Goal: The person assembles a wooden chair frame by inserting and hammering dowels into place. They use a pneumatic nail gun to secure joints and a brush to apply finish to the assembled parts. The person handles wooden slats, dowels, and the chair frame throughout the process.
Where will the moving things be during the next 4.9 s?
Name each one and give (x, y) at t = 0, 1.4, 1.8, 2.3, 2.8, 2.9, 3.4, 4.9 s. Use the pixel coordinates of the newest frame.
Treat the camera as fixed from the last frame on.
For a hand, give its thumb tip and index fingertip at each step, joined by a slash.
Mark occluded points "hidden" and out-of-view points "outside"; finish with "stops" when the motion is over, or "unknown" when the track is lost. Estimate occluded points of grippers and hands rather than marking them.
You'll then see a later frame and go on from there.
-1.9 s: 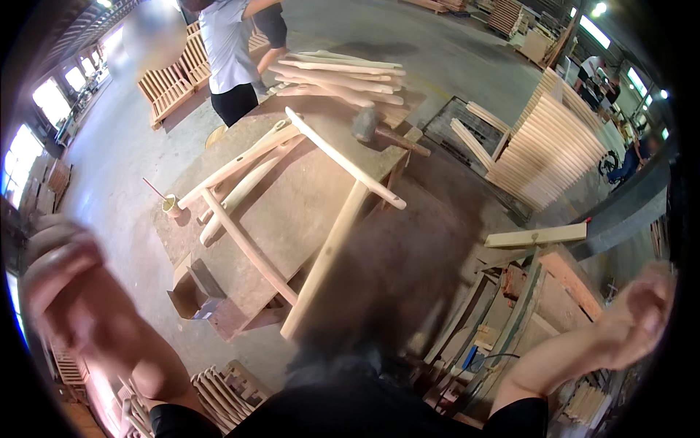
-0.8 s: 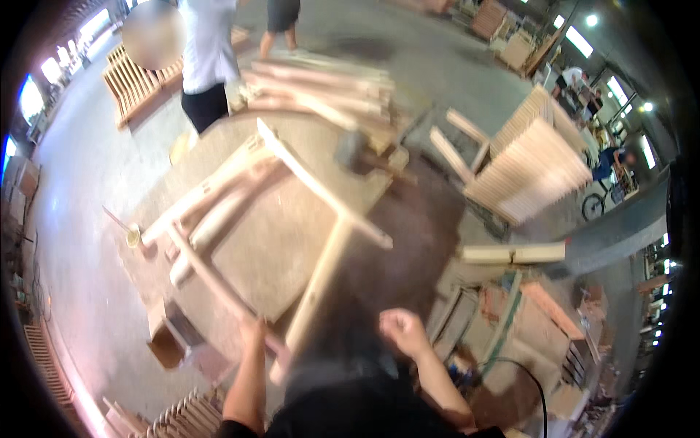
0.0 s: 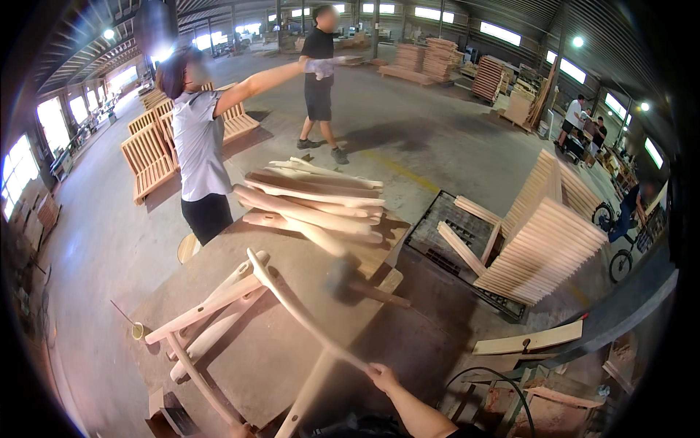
wooden chair side frame: (257, 350) (315, 354) (454, 400) outside outside outside outside outside
left hand: (248, 422)/(241, 417) (237, 399)/(236, 403) (309, 372)/(300, 368) (521, 398)/(512, 390) (561, 397)/(558, 394) (561, 402)/(557, 399) (545, 417)/(544, 413) outside/(504, 428)
right hand: (366, 368)/(370, 365) outside outside unknown

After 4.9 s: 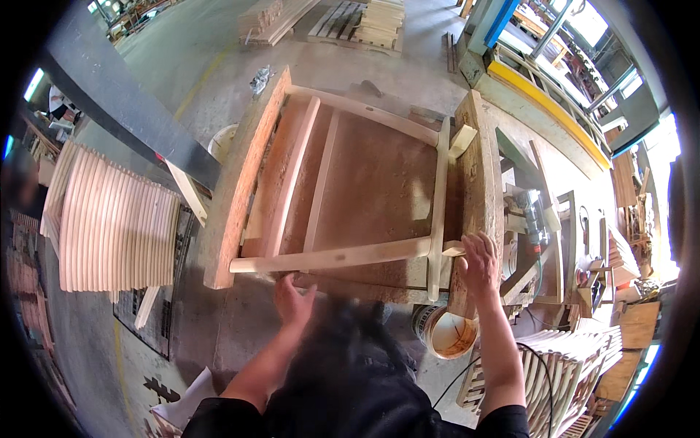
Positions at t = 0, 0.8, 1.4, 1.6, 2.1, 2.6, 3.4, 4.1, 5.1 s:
left hand: (316, 288)/(296, 276) (306, 269)/(297, 270) (323, 275)/(307, 269) (364, 269)/(351, 252) (367, 254)/(363, 244) (371, 266)/(360, 253) unknown
right hand: (465, 260)/(466, 239) (462, 251)/(462, 237) (465, 249)/(464, 237) (464, 247)/(463, 236) (469, 249)/(467, 240) (468, 251)/(466, 243) (460, 254)/(459, 253) stops

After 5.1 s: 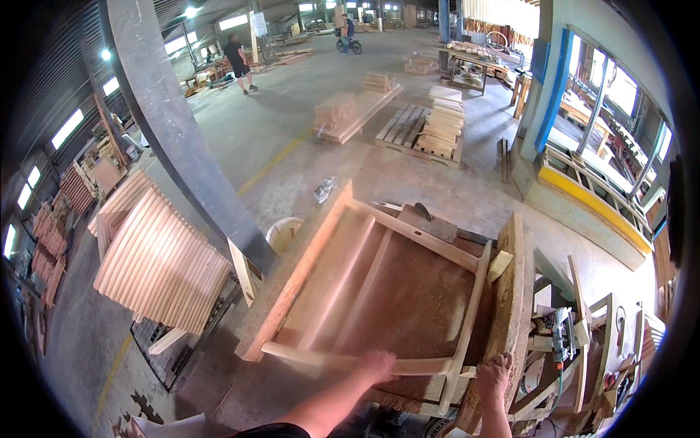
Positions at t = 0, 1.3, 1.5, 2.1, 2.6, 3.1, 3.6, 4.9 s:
left hand: (393, 377)/(387, 366) (400, 377)/(389, 359) (406, 373)/(397, 357) (407, 373)/(401, 360) (406, 377)/(399, 363) (405, 369)/(400, 368) (410, 384)/(403, 372) (406, 384)/(394, 371)
right hand: (479, 372)/(481, 371) (480, 369)/(480, 372) (481, 369)/(480, 372) (478, 371)/(478, 371) (478, 372)/(478, 371) (477, 353)/(485, 337) (501, 264)/(506, 246) (494, 273)/(496, 260)

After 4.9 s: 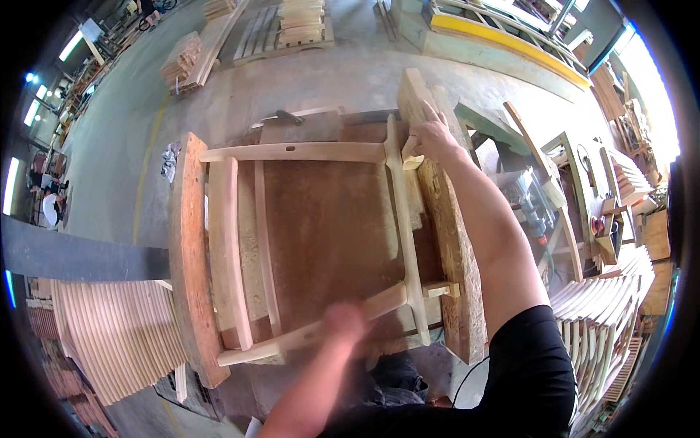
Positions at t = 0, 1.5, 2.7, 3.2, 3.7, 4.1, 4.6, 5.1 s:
left hand: (375, 321)/(355, 312) (373, 319)/(355, 309) (371, 315)/(356, 302) (368, 307)/(357, 303) (375, 310)/(366, 303) stops
right hand: (417, 156)/(413, 138) (416, 151)/(414, 133) (462, 281)/(484, 260) (463, 277)/(482, 256) (467, 276)/(485, 257) (463, 277)/(482, 259) stops

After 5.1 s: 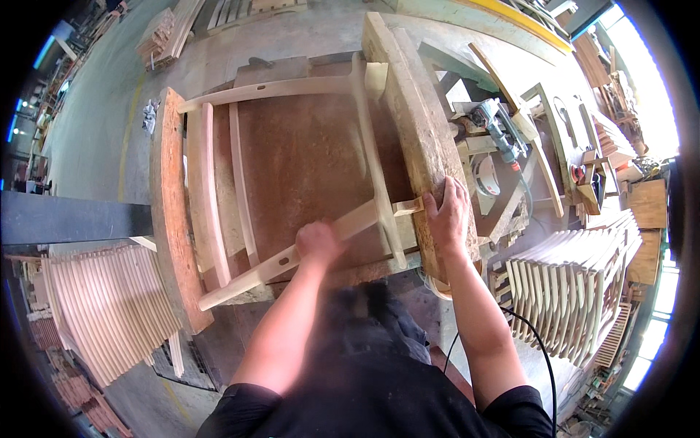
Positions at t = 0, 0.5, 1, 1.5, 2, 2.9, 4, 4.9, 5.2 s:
pneumatic nail gun: (500, 129) (500, 129) (500, 129) (500, 129) (500, 129) (500, 129) (500, 129) (505, 120) (593, 167)
left hand: (347, 241)/(328, 231) (345, 239)/(327, 227) (348, 243)/(331, 235) (348, 241)/(334, 232) (350, 243)/(335, 235) (345, 243)/(328, 228) (341, 245)/(324, 231) (332, 249)/(320, 239) (344, 250)/(329, 234)
right hand: (430, 196)/(450, 177) (430, 196)/(450, 177) (433, 200)/(451, 180) (433, 197)/(451, 177) (433, 196)/(451, 178) (429, 197)/(449, 177) (462, 344)/(457, 340) (511, 136)/(516, 114) (596, 182)/(598, 187)

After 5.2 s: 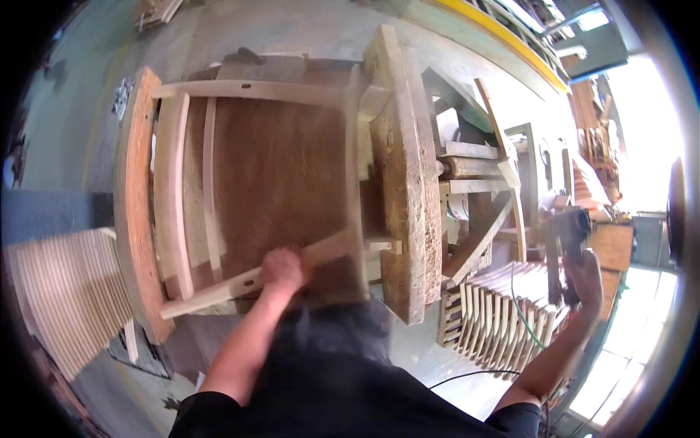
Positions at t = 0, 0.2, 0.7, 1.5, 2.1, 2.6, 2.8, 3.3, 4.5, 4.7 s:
pneumatic nail gun: (569, 246) (552, 325) (589, 403) (543, 377) (504, 389) (510, 408) (479, 402) (379, 146) (345, 102) (343, 101)
left hand: (309, 271)/(295, 253) (316, 271)/(301, 248) (331, 266)/(330, 246) outside (355, 346)/(355, 338) (356, 336)/(355, 326) (363, 333)/(363, 307) (376, 176)/(370, 155) (364, 151)/(368, 143) (363, 151)/(367, 142)
right hand: (567, 256)/(568, 259) (552, 336)/(555, 332) (590, 347)/(581, 348) (524, 345)/(528, 341) (479, 372)/(493, 368) (480, 391)/(490, 380) (447, 377)/(449, 367) (417, 126)/(400, 159) (380, 103)/(380, 135) (377, 101)/(376, 135)

